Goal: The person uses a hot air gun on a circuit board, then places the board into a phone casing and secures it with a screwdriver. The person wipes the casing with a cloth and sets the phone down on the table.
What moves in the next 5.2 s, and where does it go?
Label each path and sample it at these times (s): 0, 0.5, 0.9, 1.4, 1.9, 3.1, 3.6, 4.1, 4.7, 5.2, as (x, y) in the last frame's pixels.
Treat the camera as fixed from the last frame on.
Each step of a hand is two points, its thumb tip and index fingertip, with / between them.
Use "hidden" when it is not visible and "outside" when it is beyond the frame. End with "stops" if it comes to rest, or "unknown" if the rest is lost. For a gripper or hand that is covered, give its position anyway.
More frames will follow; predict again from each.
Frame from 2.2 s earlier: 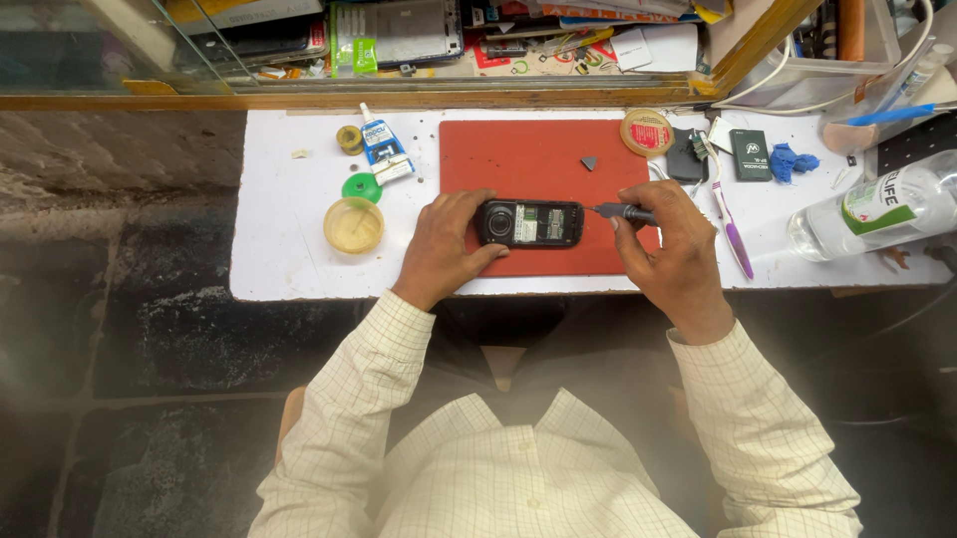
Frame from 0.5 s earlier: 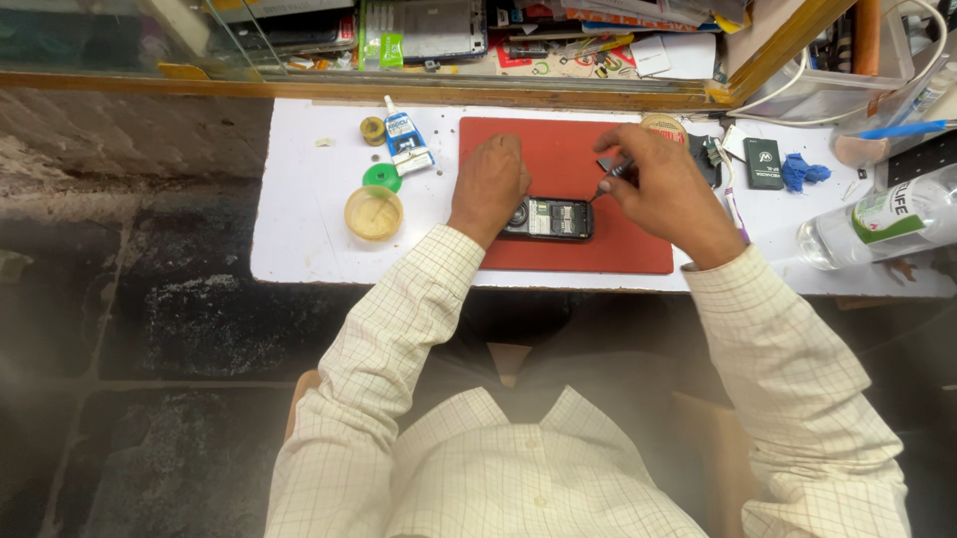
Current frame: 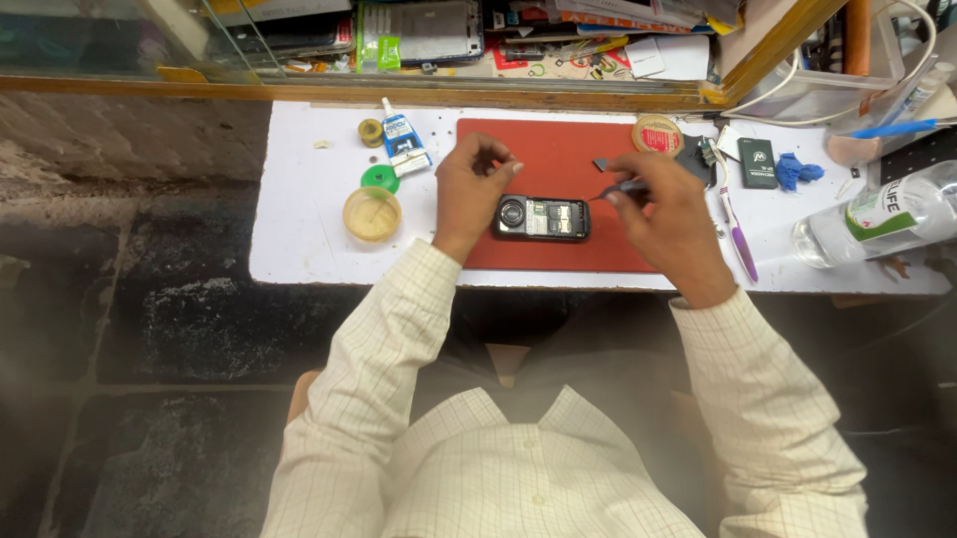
grey precision screwdriver: (624, 188) (635, 203) (633, 200) (599, 200) (593, 197) (608, 190) (598, 184) (604, 181) (623, 191) (619, 180)
left hand: (519, 167)/(508, 158) (537, 192)/(526, 184) (532, 187)/(520, 178) (514, 216)/(507, 214) (514, 218)/(508, 216) (508, 211)/(504, 207) (515, 200)/(521, 188) (524, 211)/(532, 202) (549, 198)/(552, 197) (540, 167)/(538, 175)
right hand: (612, 194)/(615, 163) (628, 209)/(655, 188) (622, 207)/(647, 189) (588, 207)/(593, 186) (581, 205)/(585, 183) (595, 197)/(600, 173) (596, 192)/(614, 163) (597, 191)/(613, 169) (619, 200)/(644, 181) (611, 185)/(640, 166)

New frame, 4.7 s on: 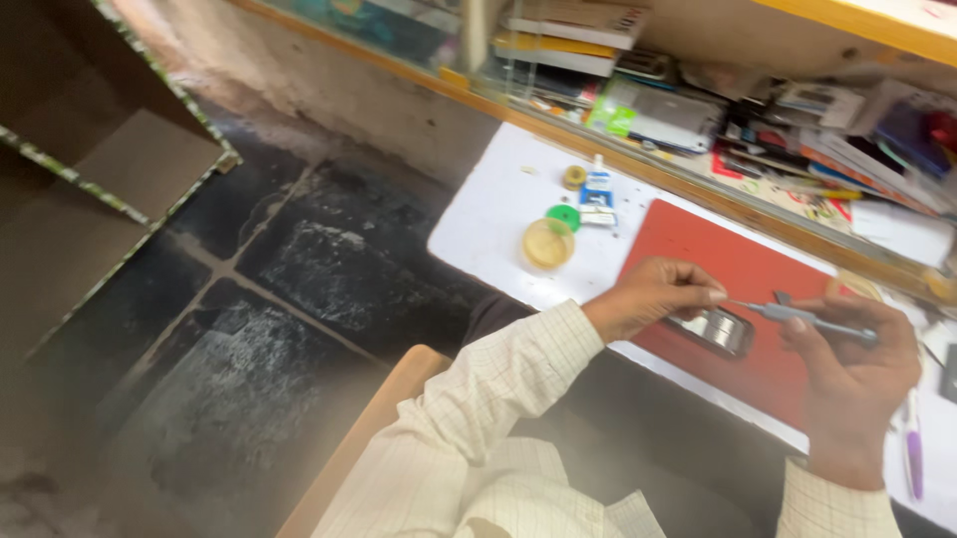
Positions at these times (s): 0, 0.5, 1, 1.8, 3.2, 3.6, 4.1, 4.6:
grey precision screwdriver: (804, 318) (807, 307) (816, 312) (832, 316) (824, 315) (792, 320) (773, 312) (764, 304)
left hand: (716, 294)/(717, 294) (720, 263)/(713, 270) (711, 261)/(697, 252) (747, 263)/(738, 252) (733, 270)/(723, 254) (663, 333)/(677, 287) stops
right hand: (796, 325)/(833, 319) (796, 307)/(837, 303) (805, 313)/(844, 312) (825, 314)/(865, 316) (820, 315)/(865, 317) (775, 323)/(796, 300) (755, 317)/(768, 294) (746, 305)/(763, 283)

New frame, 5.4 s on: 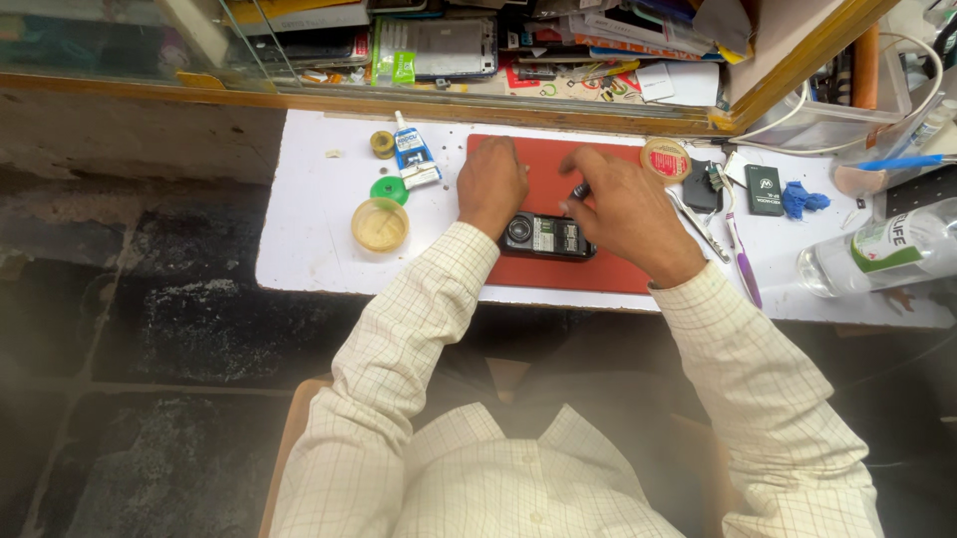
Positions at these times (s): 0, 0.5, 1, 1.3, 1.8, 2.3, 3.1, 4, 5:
grey precision screwdriver: (579, 193) (578, 196) (573, 200) (577, 198) (585, 199) (620, 209) (626, 227) (609, 264) (591, 250)
left hand: (522, 167)/(509, 164) (520, 165)/(507, 166) (484, 209)/(458, 197) (496, 229)/(470, 213) (512, 233)/(489, 214) (529, 222)/(506, 202) (546, 218)/(529, 201) (520, 266)/(516, 208) (519, 267)/(512, 205)
right hand: (569, 202)/(571, 179) (565, 210)/(560, 174) (566, 199)/(574, 179) (568, 203)/(570, 173) (568, 208)/(569, 169) (602, 210)/(623, 185) (614, 233)/(642, 214) (601, 272)/(605, 248) (575, 261)/(582, 227)

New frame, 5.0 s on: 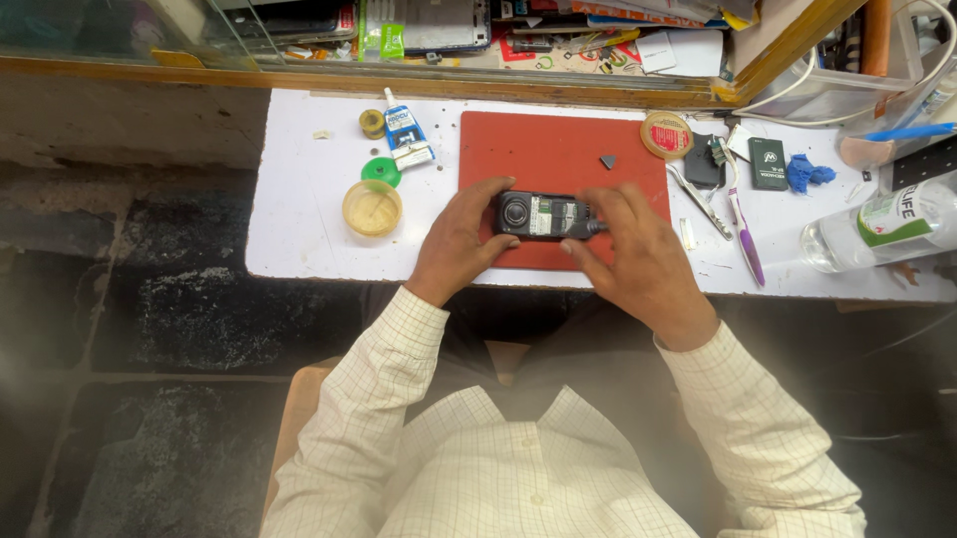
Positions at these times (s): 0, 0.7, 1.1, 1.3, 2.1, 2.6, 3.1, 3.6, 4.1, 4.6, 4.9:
grey precision screwdriver: (591, 227) (581, 220) (578, 209) (571, 209) (575, 208) (574, 212) (615, 224) (613, 223) (605, 222) (606, 220) (599, 215)
left hand: (517, 246)/(507, 182) (508, 208)/(496, 170) (497, 140)/(486, 143) (497, 143)/(488, 144) (484, 224)/(469, 212) (487, 228)/(469, 214) (525, 219)/(506, 202) (527, 215)/(509, 198) (521, 213)/(502, 199) (527, 215)/(506, 202) (510, 211)/(498, 198)
right hand: (575, 239)/(582, 204) (571, 227)/(574, 197) (567, 225)/(570, 198) (566, 222)/(573, 199) (566, 221)/(565, 190) (568, 221)/(569, 187) (603, 229)/(635, 207) (602, 226)/(634, 206) (592, 230)/(623, 212) (598, 228)/(625, 206) (594, 223)/(620, 199)

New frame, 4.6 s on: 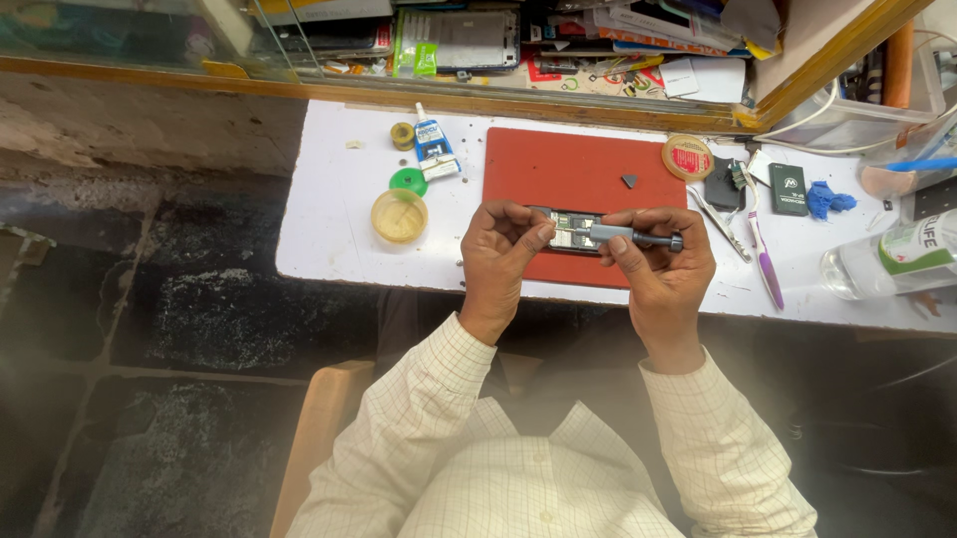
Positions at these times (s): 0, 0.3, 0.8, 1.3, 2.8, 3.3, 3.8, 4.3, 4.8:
grey precision screwdriver: (624, 235) (617, 230) (549, 227) (542, 223) (523, 218) (537, 227) (602, 172) (580, 163) (599, 187)
left hand: (546, 228)/(526, 214) (530, 223)/(519, 211) (465, 227)/(460, 223) (474, 231)/(468, 224) (545, 272)/(537, 255) (546, 270)/(537, 247) (549, 271)/(537, 231) (522, 239)/(522, 231) (512, 194)/(528, 187)
right hand: (616, 242)/(642, 222) (612, 237)/(638, 215) (542, 241)/(540, 213) (533, 236)/(528, 212) (520, 235)/(522, 209) (528, 236)/(526, 209) (587, 175)/(598, 150) (571, 165)/(581, 144) (609, 179)/(619, 156)

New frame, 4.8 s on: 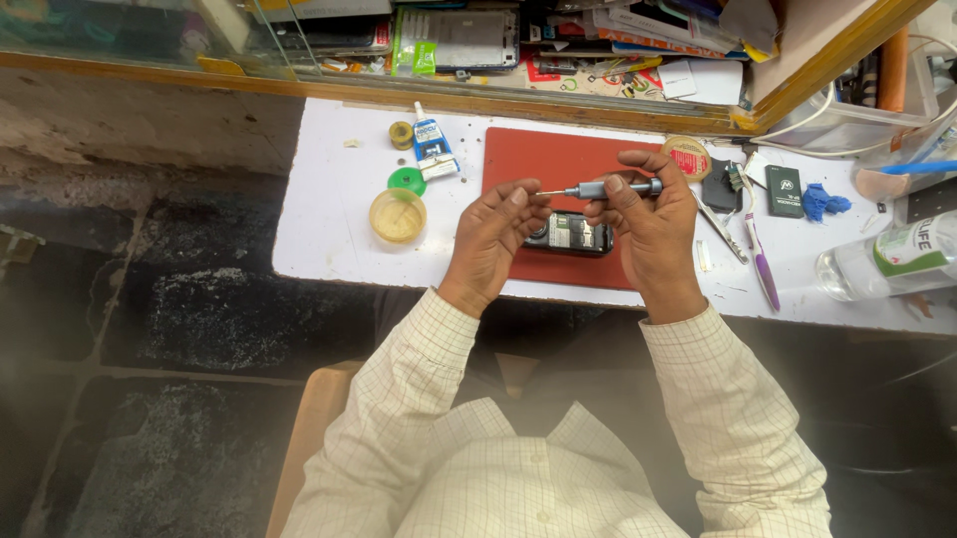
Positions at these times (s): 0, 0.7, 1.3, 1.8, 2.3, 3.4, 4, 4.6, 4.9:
grey precision screwdriver: (606, 188) (609, 198) (609, 200) (609, 201) (607, 202) (603, 208) (593, 213) (590, 215) (600, 210)
right hand: (615, 180)/(625, 158) (606, 197)/(627, 171) (604, 201)/(625, 174) (603, 202)/(625, 175) (599, 207)/(621, 179) (595, 214)/(620, 191) (581, 225)/(604, 201) (577, 225)/(599, 202) (588, 214)/(615, 187)

